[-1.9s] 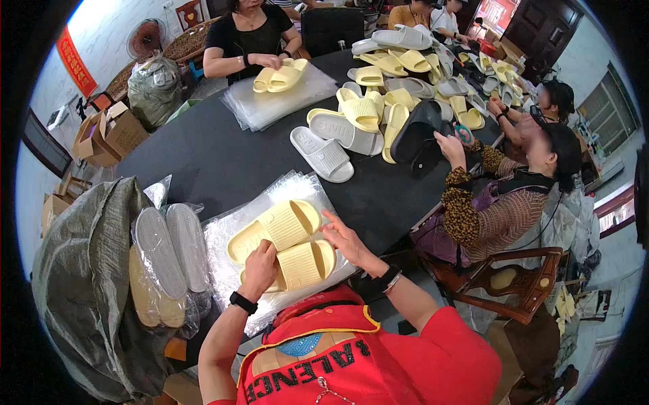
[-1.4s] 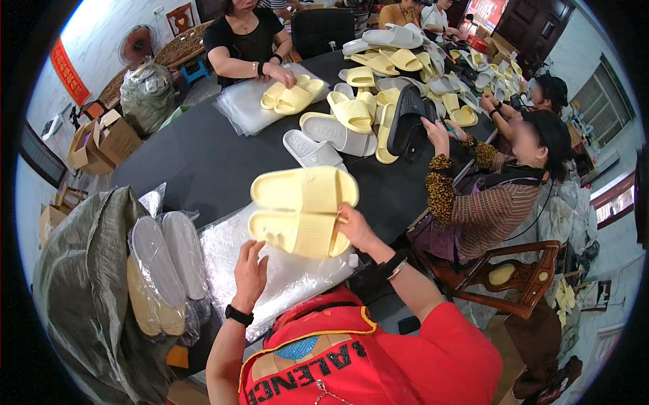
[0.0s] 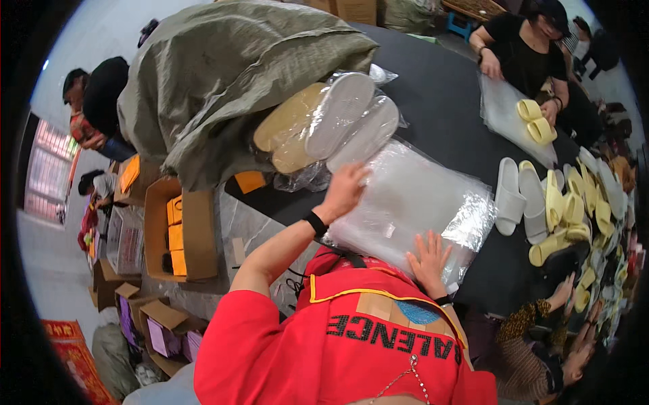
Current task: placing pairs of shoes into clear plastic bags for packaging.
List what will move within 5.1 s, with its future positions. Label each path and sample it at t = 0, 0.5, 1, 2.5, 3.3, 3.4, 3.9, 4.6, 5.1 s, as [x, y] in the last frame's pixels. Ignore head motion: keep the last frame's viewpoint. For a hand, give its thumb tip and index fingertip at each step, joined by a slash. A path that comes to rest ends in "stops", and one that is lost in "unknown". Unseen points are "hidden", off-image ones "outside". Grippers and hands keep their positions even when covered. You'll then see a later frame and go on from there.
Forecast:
pair of light gray slippers: [351, 124] [352, 123] [364, 89] [409, 205] [409, 205] [411, 204] [414, 204] [403, 200] [398, 196]
clear plastic bag: [349, 127] [351, 126] [363, 92] [395, 202] [406, 203] [406, 200] [416, 203] [406, 200] [402, 195]
left hand: [361, 187]/[367, 171] [325, 137]/[302, 119] [344, 125]/[336, 114] [347, 173]/[349, 169] [392, 236]/[409, 220] [395, 232]/[409, 216] [423, 216]/[428, 206] [407, 210]/[409, 207] [404, 207]/[406, 203]
right hand: [409, 257]/[419, 237] [407, 253]/[418, 234] [402, 259]/[417, 235] [420, 177]/[419, 172] [429, 182]/[428, 177] [426, 180]/[426, 175] [465, 200]/[465, 197] [470, 213]/[470, 210] [470, 209]/[469, 209]

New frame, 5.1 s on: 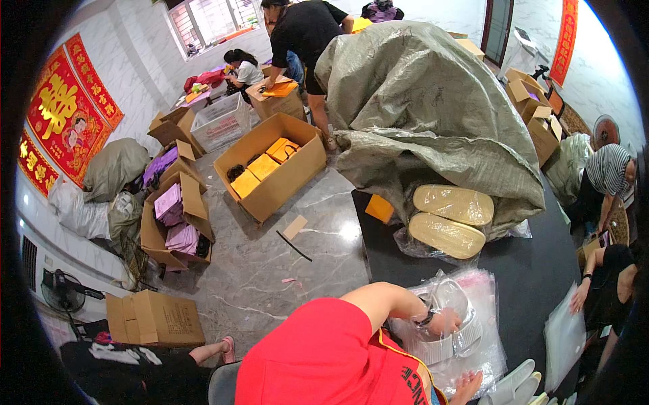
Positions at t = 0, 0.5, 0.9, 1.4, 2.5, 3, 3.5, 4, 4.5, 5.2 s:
pair of light gray slippers: [451, 322] [446, 341] [445, 322] [442, 320] [435, 315] [434, 311] [450, 330] [448, 340] [423, 281] [519, 316]
clear plastic bag: [454, 324] [451, 344] [446, 331] [446, 339] [451, 342] [456, 346] [457, 359] [460, 357] [451, 342] [446, 351]
left hand: [447, 333]/[450, 331] [447, 337]/[448, 336] [438, 323]/[443, 324] [434, 320]/[442, 320] [434, 305]/[446, 308] [430, 300]/[434, 297] [444, 324]/[459, 327] [440, 328]/[452, 332] [419, 261]/[429, 260] [512, 305]/[525, 301]
right hand: [480, 373]/[478, 372] [480, 373]/[475, 376] [484, 359]/[481, 358] [487, 359]/[485, 357] [492, 360]/[489, 359] [489, 356]/[492, 358] [436, 377]/[452, 383] [433, 383]/[445, 383] [428, 392]/[437, 393] [432, 392]/[451, 398]

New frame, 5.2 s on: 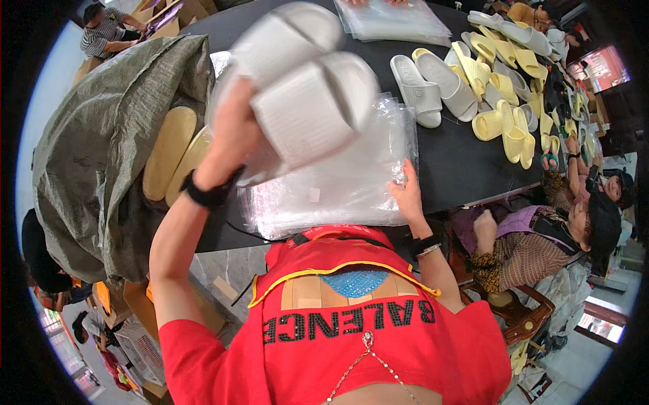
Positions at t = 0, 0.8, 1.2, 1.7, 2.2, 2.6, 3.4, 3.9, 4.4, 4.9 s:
pair of light gray slippers: [292, 91] [306, 133] [335, 139] [289, 142] [300, 172] [308, 165] [346, 155] [367, 159] [415, 106] [431, 128]
left hand: [266, 107]/[268, 86] [300, 139]/[300, 133] [334, 146]/[337, 138] [285, 154]/[287, 142] [297, 178]/[300, 169] [303, 172]/[306, 163] [323, 161]/[331, 157] [343, 160]/[353, 154] [312, 163]/[315, 157] [314, 190]/[317, 185]
right hand: [392, 185]/[406, 162] [387, 195]/[392, 185] [359, 205]/[362, 182] [377, 180]/[379, 170] [378, 181]/[381, 174] [404, 183]/[404, 176] [389, 166]/[395, 147] [385, 190]/[386, 161] [435, 145]/[446, 127] [440, 162]/[453, 150]

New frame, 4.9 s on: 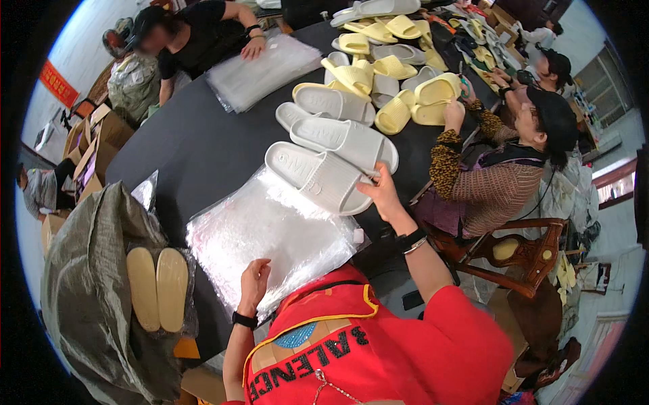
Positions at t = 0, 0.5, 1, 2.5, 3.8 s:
pair of light gray slippers: [331, 162] [391, 147] [401, 123] stops
left hand: [267, 267]/[268, 261] [270, 269]/[270, 264] [270, 272]/[271, 264] [243, 282]/[216, 276] [151, 307]/[146, 300]
right hand: [358, 185]/[366, 166] [400, 178]/[412, 169] [398, 156]/[422, 161] [316, 247]/[301, 214] [319, 272]/[295, 249]

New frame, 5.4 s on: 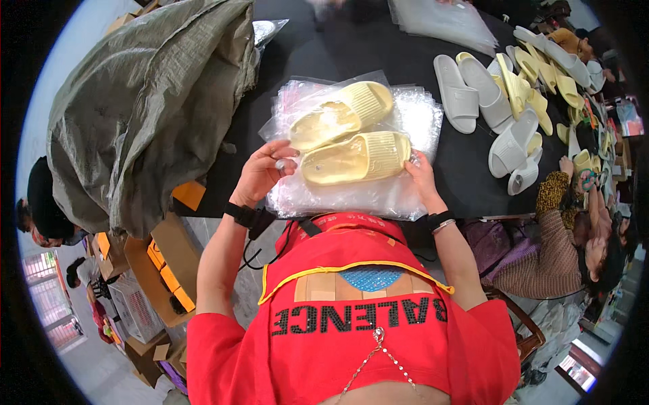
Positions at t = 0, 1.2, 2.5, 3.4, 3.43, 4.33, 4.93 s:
pair of yellow slippers: [349, 137] [299, 155] [363, 148] [323, 156] [317, 154] [318, 166] [334, 172]
clear plastic bag: [343, 137] [334, 157] [354, 148] [358, 144] stops
left hand: [284, 157]/[293, 146] [283, 165]/[287, 159] [361, 151]/[363, 145] [320, 162]/[320, 155] [314, 159]/[315, 152] [309, 169]/[308, 162] [324, 175]/[324, 168]
right hand: [406, 162]/[409, 152] [403, 155]/[398, 157] [405, 195]/[407, 190] [366, 205]/[372, 169] [366, 204]/[372, 169] unknown

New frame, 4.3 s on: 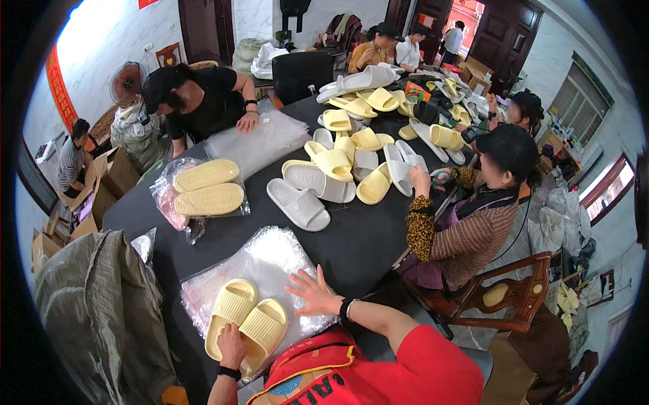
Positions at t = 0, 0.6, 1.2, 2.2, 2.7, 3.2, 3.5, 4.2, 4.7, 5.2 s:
pair of yellow slippers: [246, 328] [260, 325] [251, 326] [251, 322] [205, 330] [234, 302] [201, 329] [246, 287] [205, 308] [250, 308]
left hand: [241, 335]/[236, 330] [254, 333]/[249, 328] [244, 337]/[241, 332] [244, 332]/[241, 327] [198, 334]/[195, 333] [234, 306]/[228, 302] [195, 335]/[191, 332] [250, 290]/[246, 286] [201, 312]/[196, 311] [252, 320]/[246, 314]

